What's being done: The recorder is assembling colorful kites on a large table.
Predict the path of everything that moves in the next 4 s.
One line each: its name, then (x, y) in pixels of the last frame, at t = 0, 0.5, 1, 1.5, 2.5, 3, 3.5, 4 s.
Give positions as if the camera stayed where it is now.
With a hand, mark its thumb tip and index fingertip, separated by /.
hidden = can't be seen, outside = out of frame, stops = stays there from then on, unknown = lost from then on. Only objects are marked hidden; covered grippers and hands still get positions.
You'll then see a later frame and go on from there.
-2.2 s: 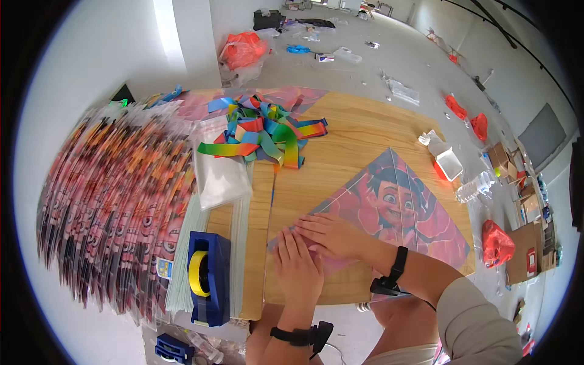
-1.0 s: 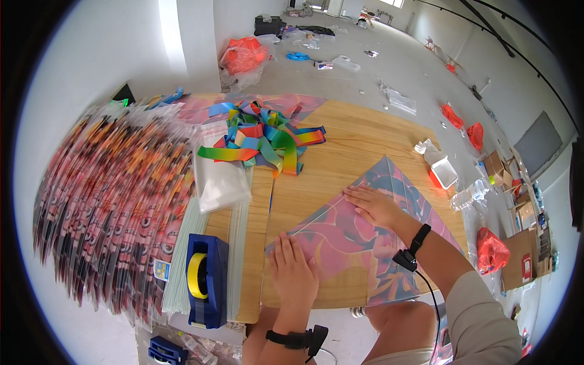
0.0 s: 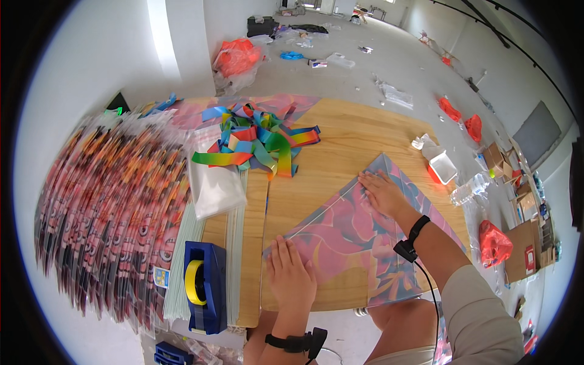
piece of clear tape: hidden hidden hidden hidden hidden (267, 354) outside outside
left hand: (308, 264)/(289, 242) (305, 262)/(290, 241) (329, 298)/(328, 286) (182, 300)/(183, 294) (200, 316)/(200, 320) (279, 364)/(277, 356) outside outside
right hand: (369, 192)/(361, 178) (390, 203)/(392, 182) (419, 314)/(407, 311) (420, 326)/(414, 326) (422, 323)/(416, 326) (412, 336)/(410, 331) outside outside

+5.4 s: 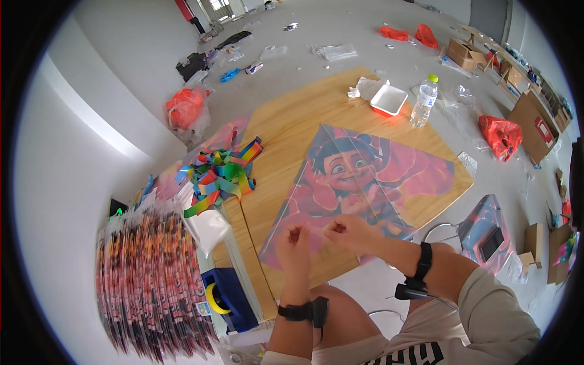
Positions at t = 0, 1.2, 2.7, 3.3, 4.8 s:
piece of clear tape: (313, 229) (297, 188) hidden hidden hidden
left hand: (308, 227)/(303, 224) (292, 188)/(288, 190) (297, 220)/(284, 202) (226, 335)/(219, 330) (244, 325)/(245, 324)
right hand: (326, 234)/(331, 234) (303, 191)/(314, 191) (391, 259)/(390, 258) (433, 262)/(431, 268) (426, 260)/(424, 266)

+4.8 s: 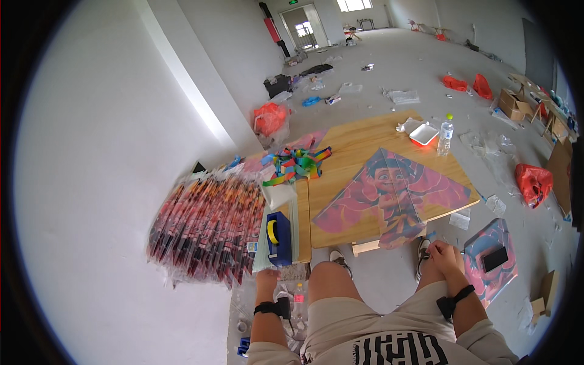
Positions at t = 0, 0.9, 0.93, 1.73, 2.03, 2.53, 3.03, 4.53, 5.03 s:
piece of clear tape: hidden (370, 254) (369, 254) (371, 242) (372, 231) (366, 198) (360, 181) (360, 182) hidden
left hand: (278, 271)/(278, 273) (377, 265)/(369, 249) (377, 266)/(368, 249) (367, 240)/(365, 236) (366, 226)/(362, 222) (360, 193)/(358, 194) (355, 177)/(353, 172) (352, 191)/(359, 183) (354, 192)/(360, 184)
right hand: (431, 246)/(429, 252) (379, 254)/(379, 251) (379, 255)/(379, 252) (376, 251)/(377, 242) (380, 236)/(382, 229) (373, 202)/(376, 200) (365, 182)/(371, 178) (363, 189)/(370, 185) (380, 194)/(381, 187)

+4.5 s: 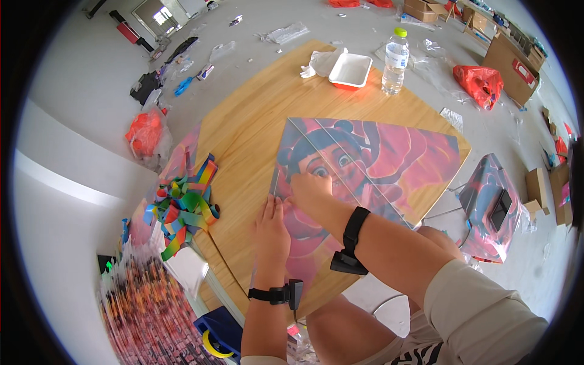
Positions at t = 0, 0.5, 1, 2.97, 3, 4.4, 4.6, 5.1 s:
left hand: (277, 219)/(279, 199) (281, 220)/(282, 201) (300, 213)/(284, 201) (310, 285)/(284, 271) (312, 285)/(286, 270) (277, 346)/(280, 343) (270, 348)/(273, 343) (268, 332)/(275, 333)
right hand: (291, 203)/(298, 190) (327, 214)/(322, 199) (423, 258)/(425, 253) (429, 249)/(429, 245) (429, 249)/(430, 245) (431, 243)/(433, 240) (427, 250)/(428, 245) (417, 264)/(417, 259)

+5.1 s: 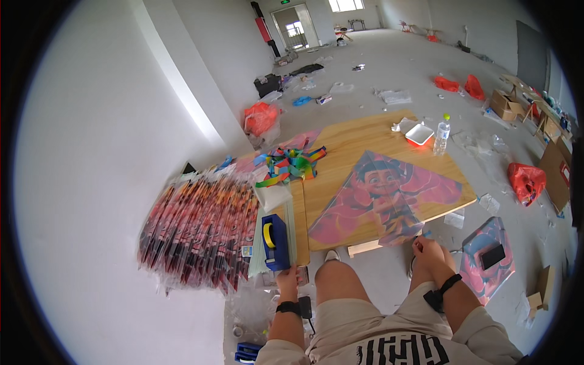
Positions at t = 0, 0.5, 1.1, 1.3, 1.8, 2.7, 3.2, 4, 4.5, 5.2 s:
thin white kite rod: hidden hidden hidden hidden (251, 251) (386, 271) (428, 247) (431, 244) (426, 244) (449, 257)
left hand: (294, 264)/(297, 270) (271, 275)/(274, 276) (265, 268)/(268, 272) (264, 269)/(268, 274) (250, 280)/(251, 281) (330, 293)/(332, 292) (284, 279)/(285, 278) (289, 275)/(286, 272) (286, 282)/(285, 278) (340, 301)/(331, 293)
right hand: (415, 247)/(416, 245) (420, 246)/(422, 244) (423, 246)/(425, 245) (424, 246)/(426, 244) (412, 245)/(414, 245) (387, 273)/(379, 273) (415, 253)/(411, 255) (415, 255)/(410, 257) (410, 256)/(405, 257) (461, 249)/(453, 252)

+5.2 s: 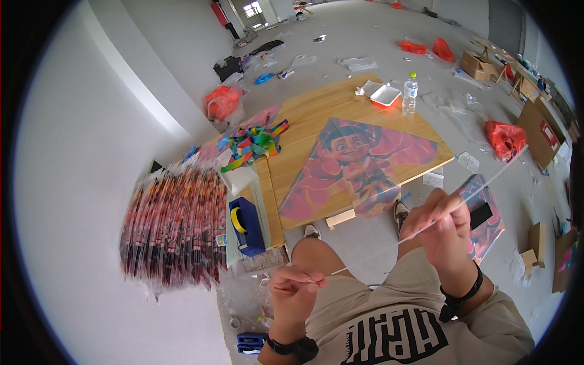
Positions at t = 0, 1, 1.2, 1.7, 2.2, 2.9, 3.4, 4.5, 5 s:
thin white kite rod: (431, 225) (460, 246) (460, 248) (428, 196) (393, 199) (394, 126) (392, 142) (402, 137) (402, 137)
left hand: (313, 285)/(301, 278) (318, 272)/(310, 270) (317, 272)/(309, 269) (349, 290)/(351, 279) (345, 205)/(348, 204) (368, 128)/(369, 132) (374, 138)/(369, 137) (390, 145)/(388, 133) (390, 146)/(384, 132)
right hand: (444, 216)/(435, 220) (418, 257)/(410, 265) (416, 262)/(408, 269) (409, 229)/(403, 226) (388, 196)/(384, 199) (395, 137)/(396, 132) (390, 156)/(397, 141) (400, 151)/(407, 140) unknown

